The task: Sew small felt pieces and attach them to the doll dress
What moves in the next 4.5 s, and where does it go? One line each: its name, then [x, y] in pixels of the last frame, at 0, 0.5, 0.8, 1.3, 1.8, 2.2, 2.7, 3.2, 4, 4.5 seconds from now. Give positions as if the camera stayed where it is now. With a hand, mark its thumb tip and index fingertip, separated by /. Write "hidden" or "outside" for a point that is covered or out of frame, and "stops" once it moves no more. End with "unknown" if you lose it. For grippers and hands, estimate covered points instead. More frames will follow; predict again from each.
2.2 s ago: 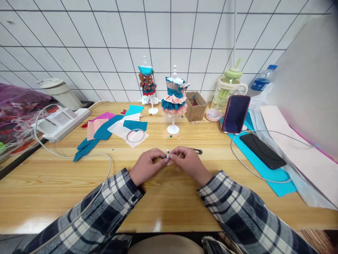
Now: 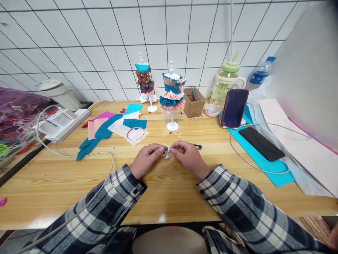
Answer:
small pink and teal fabric bow: [166, 152] [166, 154] [167, 154] [153, 178] [153, 178] [155, 172] [167, 152] [167, 154] [166, 149] [167, 150]
left hand: [166, 149]/[168, 153] [167, 151]/[165, 154] [167, 150]/[165, 153] [160, 144]/[160, 148] [157, 141]/[158, 146] [154, 140]/[156, 144] [167, 150]/[165, 152] [167, 154]/[166, 156] [166, 149]/[165, 151] [168, 151]/[166, 151]
right hand: [171, 151]/[170, 151] [170, 152]/[169, 150] [169, 154]/[169, 154] [168, 162]/[164, 160] [161, 168]/[160, 168] [161, 170]/[159, 170] [168, 153]/[168, 149] [171, 154]/[168, 144] [169, 150]/[169, 149] [169, 151]/[168, 147]

